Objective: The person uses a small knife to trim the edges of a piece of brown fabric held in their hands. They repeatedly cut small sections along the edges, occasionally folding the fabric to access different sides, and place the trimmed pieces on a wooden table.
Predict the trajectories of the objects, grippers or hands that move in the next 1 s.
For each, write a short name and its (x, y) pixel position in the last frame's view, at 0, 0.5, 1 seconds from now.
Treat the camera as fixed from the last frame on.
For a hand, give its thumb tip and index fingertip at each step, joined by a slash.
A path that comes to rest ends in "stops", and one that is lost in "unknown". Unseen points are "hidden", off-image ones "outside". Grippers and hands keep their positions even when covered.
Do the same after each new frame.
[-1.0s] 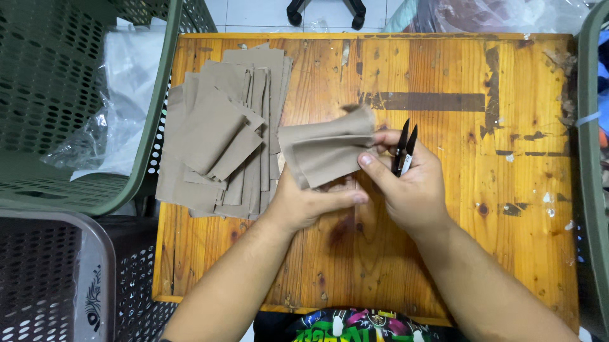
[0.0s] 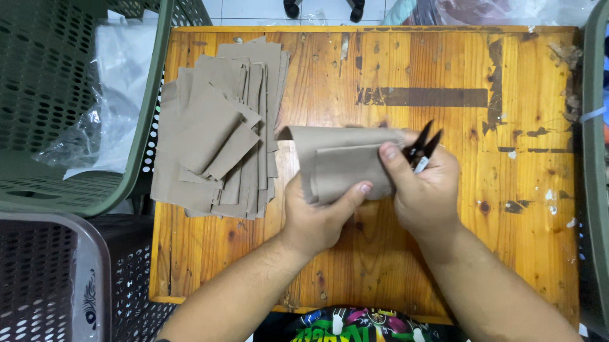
folded brown fabric piece: (344, 163) (302, 144) (285, 138)
black thread snips: (421, 150) (389, 155) (337, 173)
left hand: (371, 183)/(352, 163) (338, 164)/(312, 145) (316, 152)/(298, 140)
right hand: (377, 144)/(379, 130) (408, 139)/(361, 135) (343, 182)/(323, 193)

